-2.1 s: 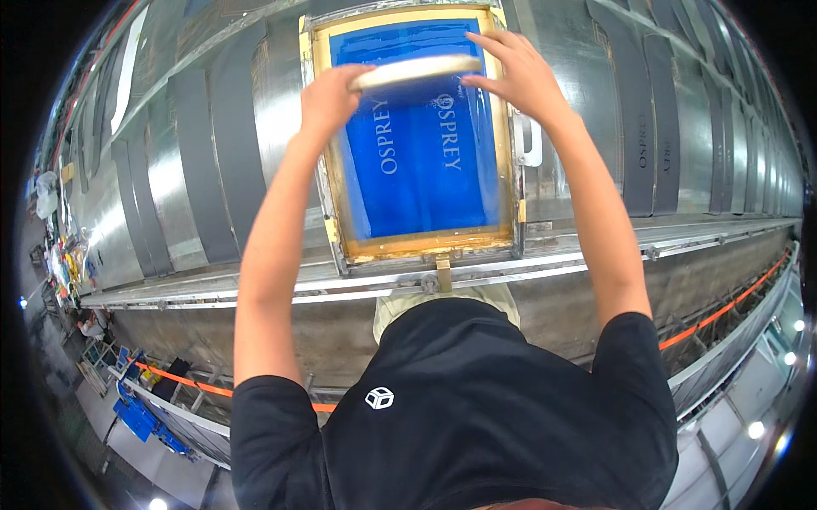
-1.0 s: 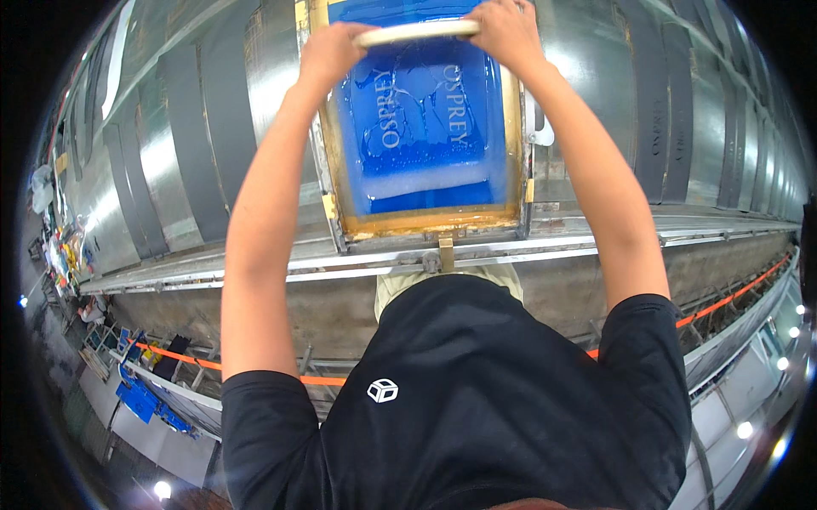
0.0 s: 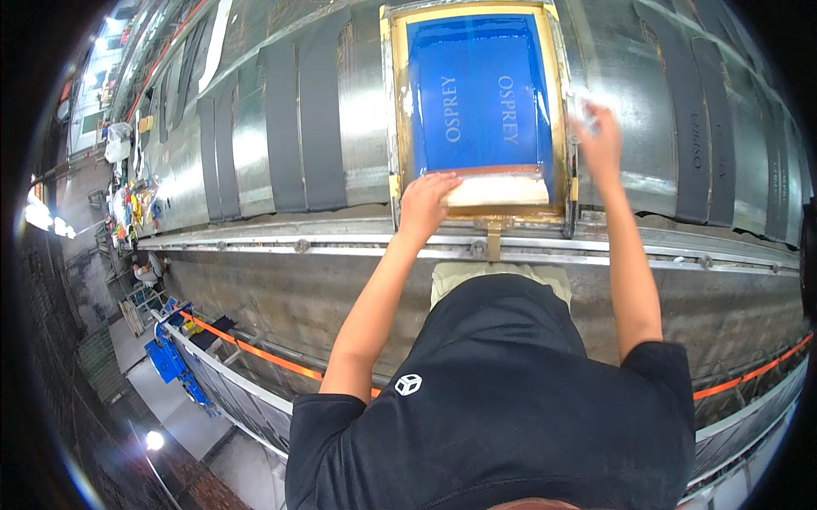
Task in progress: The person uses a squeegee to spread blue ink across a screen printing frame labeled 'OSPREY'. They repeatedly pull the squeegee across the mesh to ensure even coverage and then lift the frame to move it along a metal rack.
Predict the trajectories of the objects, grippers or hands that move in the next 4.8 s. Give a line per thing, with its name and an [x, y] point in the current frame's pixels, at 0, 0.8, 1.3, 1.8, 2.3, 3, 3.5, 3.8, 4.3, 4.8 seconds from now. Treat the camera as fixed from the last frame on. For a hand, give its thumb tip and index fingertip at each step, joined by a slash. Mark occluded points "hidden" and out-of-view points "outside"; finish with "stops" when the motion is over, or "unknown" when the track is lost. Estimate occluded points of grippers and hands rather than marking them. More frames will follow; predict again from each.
wooden squeegee with orange blade: [492, 187] [334, 201] [294, 215] [294, 169] [287, 84] [287, 174] [294, 72] [296, 128] [301, 206] [272, 223]
blue OSPREY screen printing frame: [479, 110] [307, 127] [283, 141] [294, 145] [271, 147] [271, 147] [271, 147] [271, 147] [264, 153] [242, 174]
left hand: [441, 199]/[458, 181] [298, 221]/[302, 199] [264, 234]/[269, 216] [272, 189]/[275, 171] [262, 101]/[270, 87] [263, 186]/[269, 171] [265, 91]/[270, 80] [269, 140]/[278, 127] [281, 212]/[284, 201] [262, 240]/[259, 224]
right hand: [569, 119]/[582, 104] [374, 94]/[382, 94] [337, 104]/[347, 101] [351, 108]/[361, 104] [311, 81]/[311, 68] [320, 177]/[307, 160] [321, 65]/[324, 56] [327, 128]/[318, 113] [354, 122]/[368, 104] [313, 102]/[317, 94]

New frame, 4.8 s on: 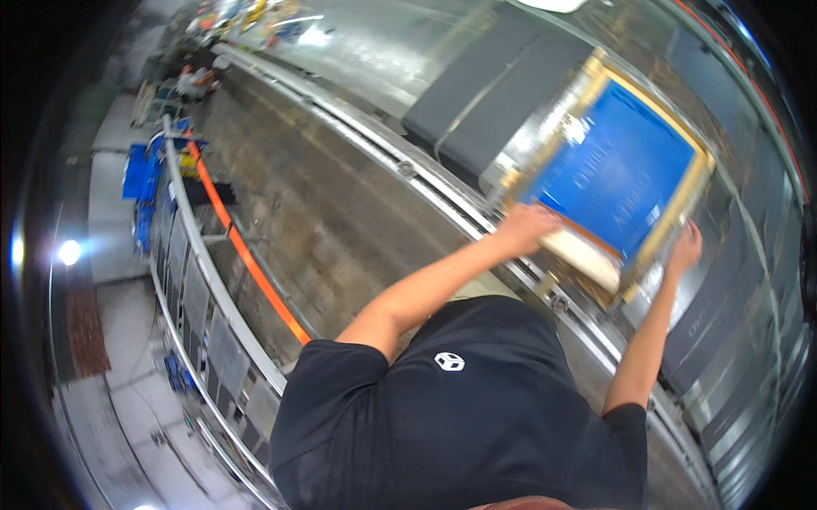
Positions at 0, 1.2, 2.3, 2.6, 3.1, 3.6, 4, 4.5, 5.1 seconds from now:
wooden squeegee with orange blade: [580, 250] [440, 154] [442, 141] [496, 90] [515, 76] [445, 134] [436, 146] [509, 66] [431, 73]
blue OSPREY screen printing frame: [611, 182] [484, 90] [483, 92] [483, 92] [483, 92] [483, 92] [488, 105] [488, 98] [492, 85]
left hand: [536, 238]/[559, 228] [398, 143]/[425, 135] [404, 126]/[428, 124] [458, 77]/[476, 72] [481, 60]/[494, 57] [405, 123]/[425, 116] [397, 133]/[419, 129] [472, 54]/[486, 48] [403, 78]/[416, 76]
right hand: [687, 225]/[690, 221] [571, 128]/[574, 126] [468, 175]/[473, 155] [525, 115]/[529, 98] [539, 97]/[544, 86] [478, 145]/[494, 133] [571, 129]/[575, 130] [569, 128]/[570, 128] [569, 100]/[574, 99]

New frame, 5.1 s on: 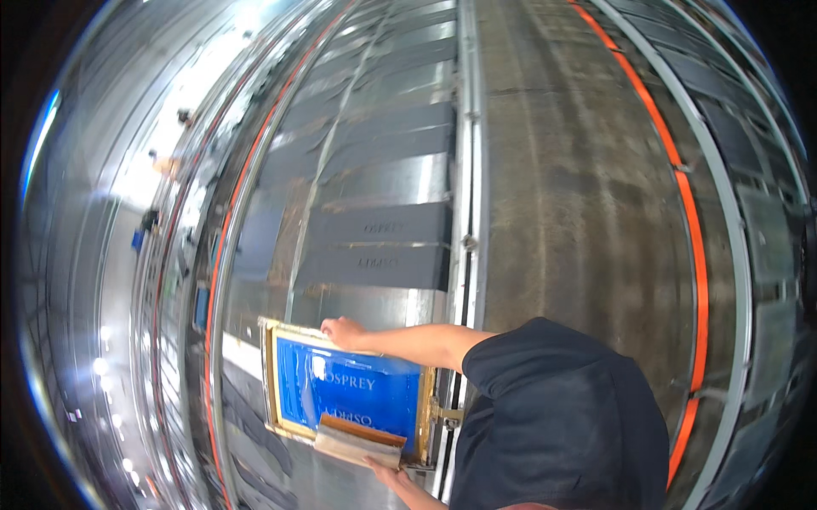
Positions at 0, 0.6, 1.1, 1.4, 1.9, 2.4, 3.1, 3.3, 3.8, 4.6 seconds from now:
wooden squeegee with orange blade: [359, 442] [337, 329] [493, 153] [550, 115] [661, 83] [723, 119] [716, 118] [718, 115] [730, 125] [753, 166]
blue OSPREY screen printing frame: [350, 394] [412, 279] [569, 152] [613, 127] [694, 107] [742, 144] [737, 150] stops
left hand: [370, 461]/[369, 455] [325, 353]/[336, 347] [482, 160]/[479, 171] [542, 115]/[536, 125] [650, 74]/[644, 79] [717, 108]/[710, 115] [710, 110]/[705, 113] [711, 112]/[708, 109] [722, 125]/[722, 119] [741, 150]/[747, 157]
right hand: [325, 332]/[323, 329] [482, 234]/[477, 230] [633, 154]/[628, 151] [664, 147]/[662, 146] [728, 162]/[725, 161] [768, 199]/[771, 205] [754, 199]/[758, 208] [750, 199]/[754, 208] stops

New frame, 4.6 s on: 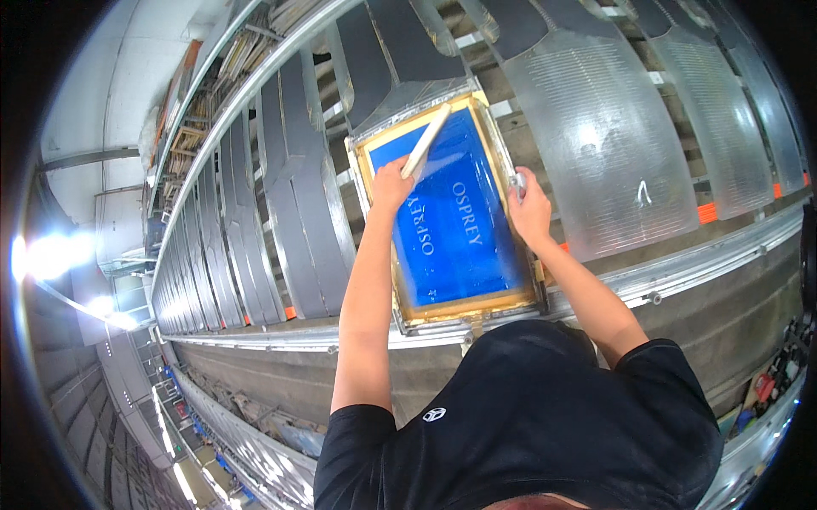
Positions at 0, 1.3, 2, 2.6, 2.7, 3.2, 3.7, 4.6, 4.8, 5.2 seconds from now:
wooden squeegee with orange blade: [425, 143] [429, 161] [468, 286] [469, 283] [468, 290] [372, 308] [357, 300] [346, 266] [339, 223] [342, 234]
blue OSPREY screen printing frame: [444, 217] [434, 225] [434, 225] [443, 225] [441, 226] [335, 257] [333, 247] [339, 255] [324, 257] [324, 257]
left hand: [409, 179]/[412, 157] [401, 180]/[402, 164] [435, 307]/[444, 291] [440, 308]/[447, 287] [440, 314]/[449, 293] [353, 328]/[350, 310] [331, 318]/[334, 302] [327, 281]/[330, 268] [316, 240]/[319, 227] [319, 243]/[325, 234]
right hand: [512, 189]/[519, 169] [461, 152]/[448, 130] [510, 295]/[499, 276] [527, 156]/[532, 149] [529, 152]/[533, 147] [410, 203]/[409, 195] [382, 217]/[382, 213] [391, 215]/[395, 208] [362, 217]/[361, 201] [370, 233]/[358, 219]

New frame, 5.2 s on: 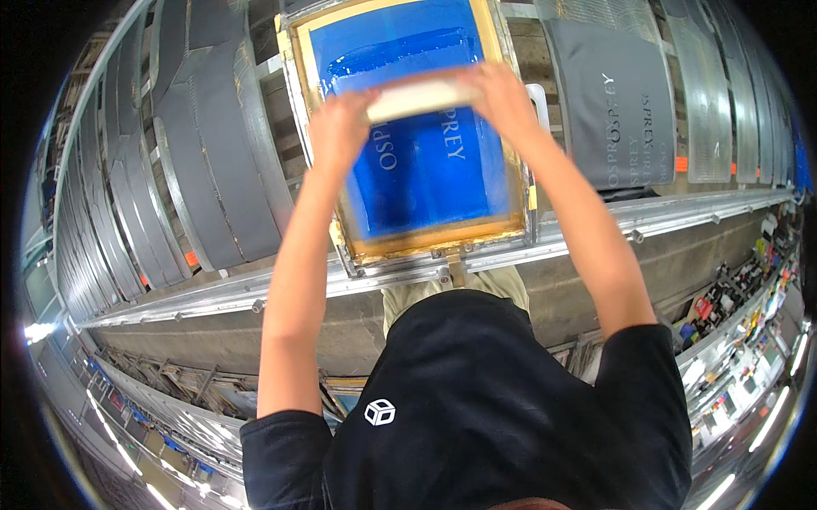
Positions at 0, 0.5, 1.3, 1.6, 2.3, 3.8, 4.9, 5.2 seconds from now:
wooden squeegee with orange blade: [419, 96] [429, 148] [435, 198] [433, 160] [436, 182] [255, 261] [212, 139] [249, 249]
blue OSPREY screen printing frame: [417, 129] [417, 129] [417, 129] [417, 129] [417, 129] [213, 204] stops
left hand: [357, 111]/[375, 95] [369, 164]/[385, 145] [380, 206]/[395, 193] [369, 174]/[386, 161] [381, 188]/[396, 173] [235, 282]/[234, 262] [190, 162]/[191, 147] [222, 262]/[228, 246]
right hand: [475, 101]/[461, 76] [489, 150]/[474, 129] [491, 199]/[479, 177] [489, 159]/[471, 139] [493, 178]/[482, 161] [295, 125]/[301, 117] [237, 128]/[237, 113] [287, 242]/[269, 227]

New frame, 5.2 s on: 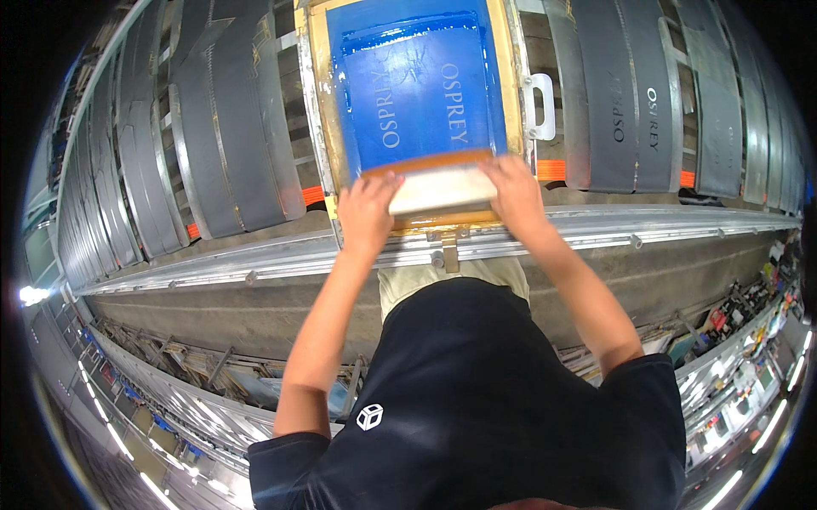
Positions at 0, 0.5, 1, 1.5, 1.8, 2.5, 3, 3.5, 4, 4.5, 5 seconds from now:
wooden squeegee with orange blade: [437, 184] [421, 20] [438, 166] [441, 195] [373, 203] [268, 243] [239, 152] [241, 132] [244, 177] [236, 93] [263, 230]
blue OSPREY screen printing frame: [420, 107] [420, 107] [420, 107] [419, 110] [325, 122] [230, 167] stops
left hand: [377, 197]/[397, 176] [370, 41]/[374, 24] [377, 177]/[396, 159] [392, 219]/[404, 191] [337, 234]/[340, 204] [243, 265]/[244, 243] [215, 179]/[217, 157] [212, 151]/[221, 134] [218, 195]/[222, 180] [212, 118]/[216, 104] [238, 246]/[241, 229]
right hand: [498, 184]/[482, 161] [470, 25]/[466, 12] [495, 167]/[483, 146] [540, 61]/[541, 56] [465, 48]/[469, 44] [317, 101]/[325, 95] [311, 113]/[323, 98] [277, 120]/[269, 108] [285, 169]/[268, 156] [264, 90]/[266, 77] [294, 222]/[290, 196]

